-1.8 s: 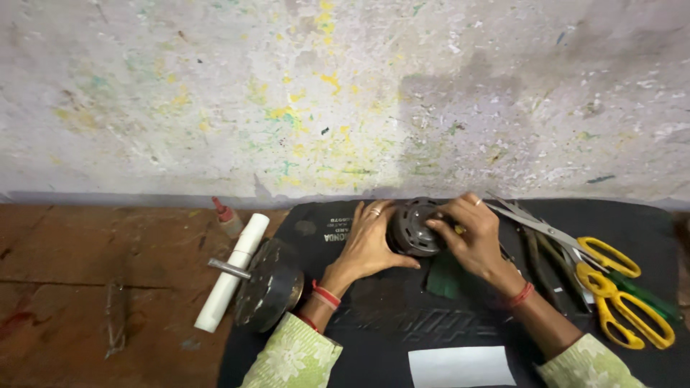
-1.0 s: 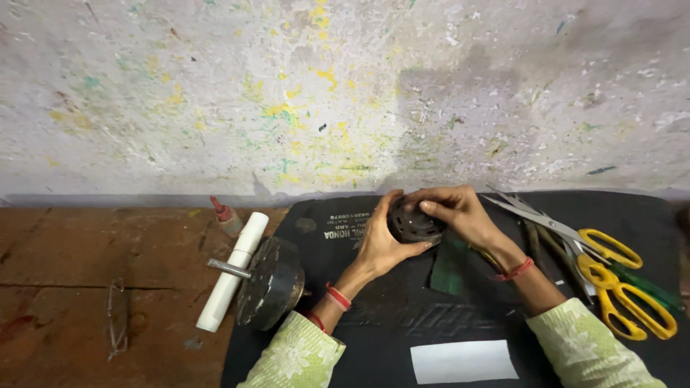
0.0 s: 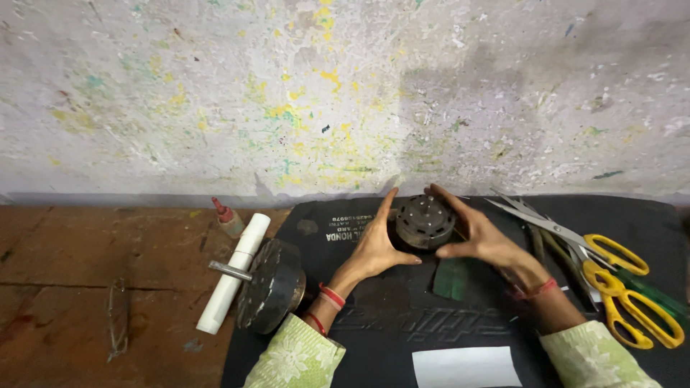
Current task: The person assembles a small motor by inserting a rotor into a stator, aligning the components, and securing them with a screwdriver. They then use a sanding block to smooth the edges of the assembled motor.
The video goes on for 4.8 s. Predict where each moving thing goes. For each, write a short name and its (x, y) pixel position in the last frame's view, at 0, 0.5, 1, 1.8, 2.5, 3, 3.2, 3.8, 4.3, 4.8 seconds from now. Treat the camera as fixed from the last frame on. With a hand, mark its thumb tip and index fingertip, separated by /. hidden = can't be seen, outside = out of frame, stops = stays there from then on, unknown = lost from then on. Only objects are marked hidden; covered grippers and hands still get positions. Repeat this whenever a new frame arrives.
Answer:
left hand: (418, 264)/(392, 186) (418, 260)/(401, 192) (426, 264)/(410, 191) (423, 260)/(404, 197) (426, 258)/(404, 192) (432, 256)/(407, 193) (433, 257)/(408, 197) stops
right hand: (436, 260)/(431, 187) (431, 256)/(427, 193) (419, 253)/(412, 201) (418, 254)/(409, 205) (423, 245)/(415, 199) (435, 214)/(422, 197) (434, 214)/(424, 205) (425, 215)/(429, 203) (427, 212)/(432, 205) (424, 220)/(432, 201)

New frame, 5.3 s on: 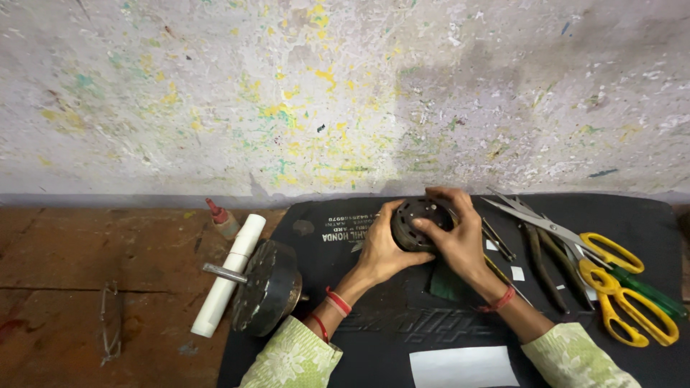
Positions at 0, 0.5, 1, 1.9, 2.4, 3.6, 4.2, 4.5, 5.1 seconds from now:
small round vented motor: (417, 224) (416, 226) (416, 226) (415, 222) (406, 226) (301, 210) stops
left hand: (430, 256)/(405, 203) (431, 257)/(406, 201) (431, 257)/(406, 203) (427, 254)/(402, 195) (382, 214)/(374, 194) (408, 247)/(400, 220) (394, 222)/(378, 207) (395, 226)/(380, 206) (401, 233)/(395, 211)
right hand: (419, 222)/(431, 192) (428, 215)/(428, 186) (422, 220)/(433, 211) (416, 234)/(422, 187) (405, 265)/(417, 183) (322, 254)/(326, 186) (417, 172)/(414, 170) (300, 224)/(290, 208) (210, 302)/(215, 249)

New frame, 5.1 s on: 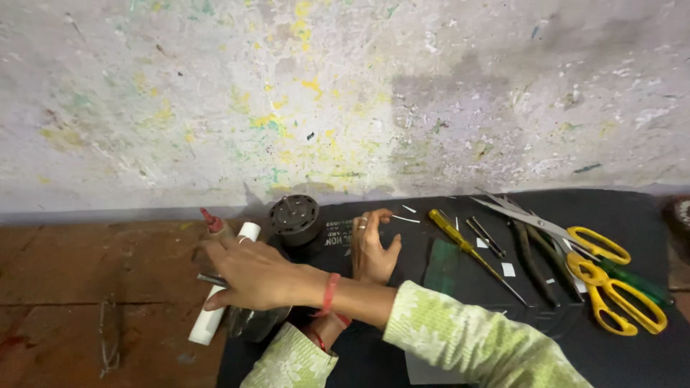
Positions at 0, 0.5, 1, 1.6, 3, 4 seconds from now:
large round metal motor cover: (259, 315) (299, 280) (331, 278) (424, 204) (407, 230) (400, 225)
rotor with steel shaft: (212, 280) (299, 255) (347, 255) (420, 169) (386, 222) (422, 227)
left hand: (396, 237)/(389, 216) (415, 245)/(408, 226) (448, 291)/(450, 243) (429, 289)/(435, 278) (376, 212)/(379, 211) (404, 241)/(368, 179)
right hand: (208, 309)/(212, 257) (290, 242)/(289, 233) (350, 241)/(346, 241) (415, 173)/(411, 158) (426, 272)/(421, 183) (412, 256)/(418, 185)

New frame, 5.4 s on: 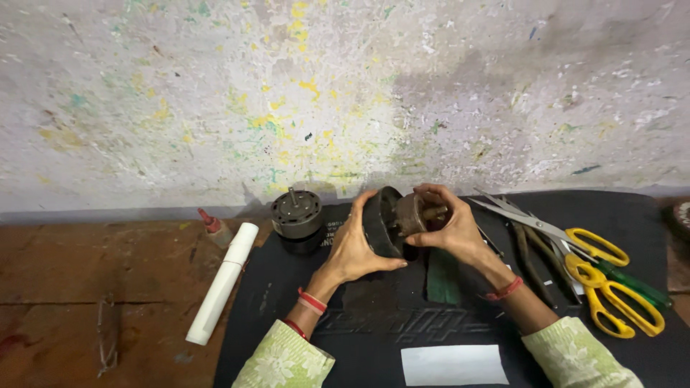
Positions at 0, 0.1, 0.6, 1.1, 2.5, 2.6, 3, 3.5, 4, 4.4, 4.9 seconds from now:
large round metal motor cover: (384, 224) (384, 226) (384, 225) (383, 224) (384, 229) (383, 227) (367, 222) (363, 226) (368, 252) (358, 268) (353, 277)
rotor with steel shaft: (415, 214) (417, 215) (421, 212) (425, 208) (429, 209) (432, 208) (436, 206) (486, 187) (450, 202) (451, 202) (424, 221)
left hand: (404, 264)/(373, 190) (403, 265)/(373, 191) (401, 265)/(371, 190) (397, 264)/(370, 190) (387, 244)/(369, 188) (393, 257)/(370, 187) (368, 233)/(352, 190) (320, 203)/(356, 197) (353, 213)/(363, 212) (362, 230)/(371, 224) (395, 271)/(381, 220)
right hand: (411, 242)/(416, 190) (411, 242)/(419, 189) (419, 231)/(434, 189) (424, 234)/(442, 191) (420, 229)/(432, 182) (425, 221)/(438, 184) (443, 205)/(453, 177) (493, 177)/(499, 165) (443, 202)/(458, 178) (446, 202)/(459, 179) (413, 229)/(427, 196)

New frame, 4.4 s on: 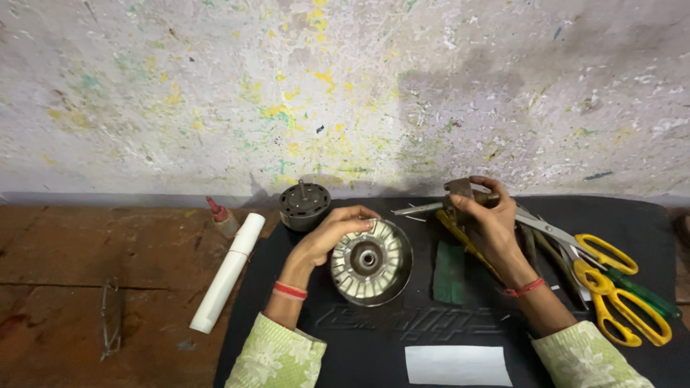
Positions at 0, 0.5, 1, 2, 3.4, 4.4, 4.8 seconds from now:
large round metal motor cover: (370, 261) (368, 271) (349, 266) (275, 279) stops
rotor with steel shaft: (460, 200) (432, 218) (437, 248) (429, 247) (392, 235) (388, 233) (387, 234)
left hand: (370, 223)/(378, 219) (402, 266)/(389, 214) (387, 284)/(372, 231) (354, 278)/(367, 247) (394, 255)/(388, 209) (342, 298)/(345, 238) (363, 259)/(369, 201)
right hand: (456, 200)/(470, 177) (422, 225)/(437, 193) (448, 201)/(440, 205) (418, 265)/(432, 214) (442, 262)/(448, 242) (421, 237)/(426, 210) (415, 236)/(417, 227)

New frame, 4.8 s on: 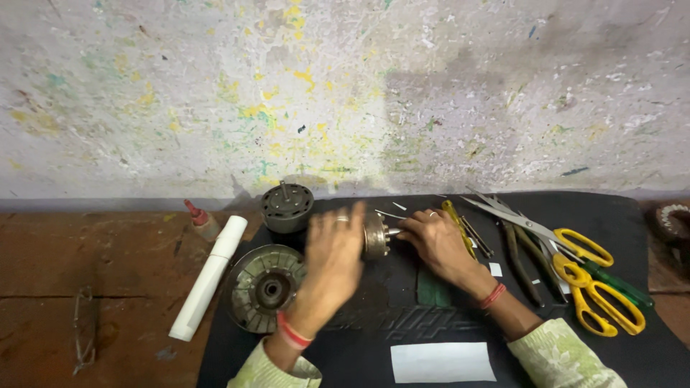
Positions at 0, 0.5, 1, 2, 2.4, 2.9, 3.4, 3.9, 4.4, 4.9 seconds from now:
rotor with steel shaft: (374, 235) (375, 226) (375, 227) (380, 226) (376, 223) (377, 222) (380, 220) (376, 224) (380, 224) (382, 226)
left hand: (351, 261)/(355, 202) (319, 269)/(334, 249) (329, 261)/(341, 220) (379, 210)/(376, 198) (381, 211)/(378, 201) (384, 213)/(379, 200) (380, 211)/(376, 200) stops
right hand: (402, 235)/(405, 226) (405, 233)/(407, 227) (404, 235)/(408, 226) (432, 296)/(438, 253) (428, 295)/(413, 249) (404, 236)/(404, 207) (399, 234)/(393, 209) (405, 232)/(407, 224) (413, 230)/(413, 219) (403, 234)/(401, 222)

